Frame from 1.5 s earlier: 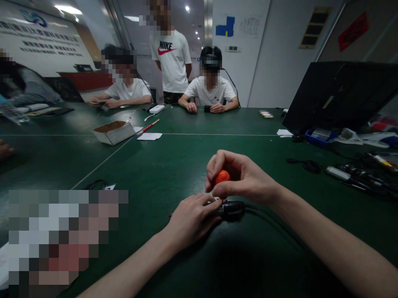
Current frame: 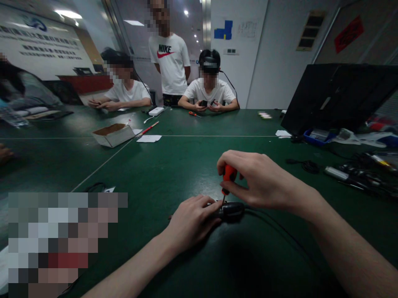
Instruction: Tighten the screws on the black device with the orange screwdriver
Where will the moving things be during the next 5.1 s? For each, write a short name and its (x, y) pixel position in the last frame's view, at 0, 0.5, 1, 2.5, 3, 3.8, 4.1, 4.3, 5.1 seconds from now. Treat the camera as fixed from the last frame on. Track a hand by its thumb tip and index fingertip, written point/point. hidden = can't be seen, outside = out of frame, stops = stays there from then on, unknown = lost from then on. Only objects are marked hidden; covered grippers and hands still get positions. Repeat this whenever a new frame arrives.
right hand: (226, 184)/(223, 178) (214, 169)/(219, 174) (224, 184)/(230, 178) (214, 176)/(218, 187) (219, 187)/(223, 178) (219, 170)/(221, 171) (221, 183)/(227, 176) (229, 185)/(222, 180) (221, 183)/(226, 174)

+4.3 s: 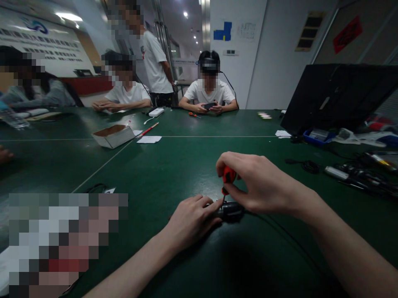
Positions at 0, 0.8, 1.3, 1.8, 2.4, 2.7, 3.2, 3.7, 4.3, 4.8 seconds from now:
left hand: (218, 218)/(221, 206) (218, 218)/(221, 204) (217, 218)/(219, 208) (215, 219)/(221, 205) (216, 218)/(222, 204) (218, 216)/(221, 207) (218, 209)/(222, 208) (218, 208)/(223, 208) (219, 209)/(221, 211) (220, 212)/(220, 211)
right hand: (229, 185)/(222, 180) (221, 184)/(225, 174) (214, 188)/(221, 192) (218, 181)/(227, 175) (219, 182)/(227, 174) (227, 187)/(220, 176) (223, 184)/(222, 176) (223, 184)/(224, 178) (227, 186)/(226, 179) (226, 186)/(224, 178)

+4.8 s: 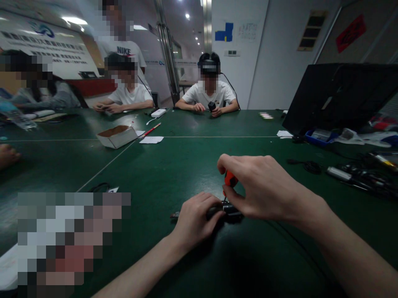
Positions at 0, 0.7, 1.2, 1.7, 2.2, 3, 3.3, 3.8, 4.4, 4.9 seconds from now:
right hand: (227, 186)/(225, 178) (221, 185)/(226, 177) (220, 187)/(225, 180) (218, 185)/(227, 177) (217, 188)/(228, 176) (226, 190)/(221, 176) (223, 184)/(223, 175) (226, 183)/(224, 175) (225, 188)/(223, 177) (224, 188)/(221, 175)

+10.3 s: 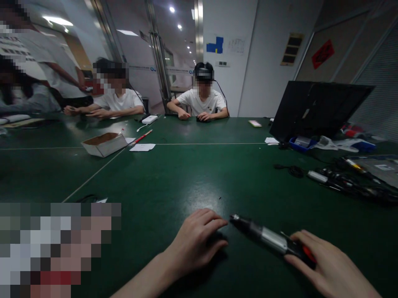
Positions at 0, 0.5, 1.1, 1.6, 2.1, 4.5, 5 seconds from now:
orange-handled screwdriver: (307, 252) (372, 222) (293, 192) (228, 195) hidden hidden (375, 207)
black and silver corded device: (272, 239) (341, 206) (343, 200) (343, 200) (343, 200) hidden (345, 199)
left hand: (224, 242)/(230, 227) (219, 231)/(227, 223) (217, 229)/(224, 223) (216, 229)/(222, 222) (212, 220)/(216, 221) (215, 223)/(219, 222) (215, 223)/(219, 223)
right hand: (289, 251)/(288, 247) (348, 216)/(356, 226) (283, 189)/(281, 192) (219, 200)/(219, 195) (226, 217)/(222, 220) unknown

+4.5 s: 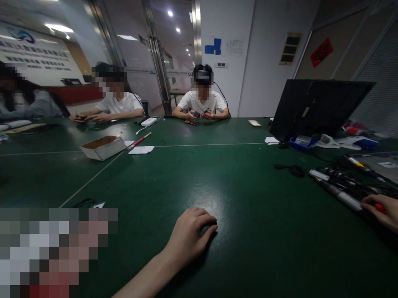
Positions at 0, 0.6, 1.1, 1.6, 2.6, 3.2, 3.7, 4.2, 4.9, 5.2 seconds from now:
orange-handled screwdriver: hidden (380, 207) (383, 209) (381, 210) (300, 208) (271, 208) (230, 209) (233, 181) (221, 197) (219, 200)
black and silver corded device: hidden (348, 199) (349, 200) (349, 200) (281, 204) (210, 235) (207, 234) (210, 233) stops
left hand: (213, 226)/(218, 225) (214, 226)/(218, 226) (213, 226)/(218, 226) (213, 227)/(218, 225) (214, 227)/(219, 224) (213, 255)/(225, 214) (206, 248)/(219, 216) (206, 245)/(218, 224) (210, 234)/(221, 231) (213, 234)/(218, 236)

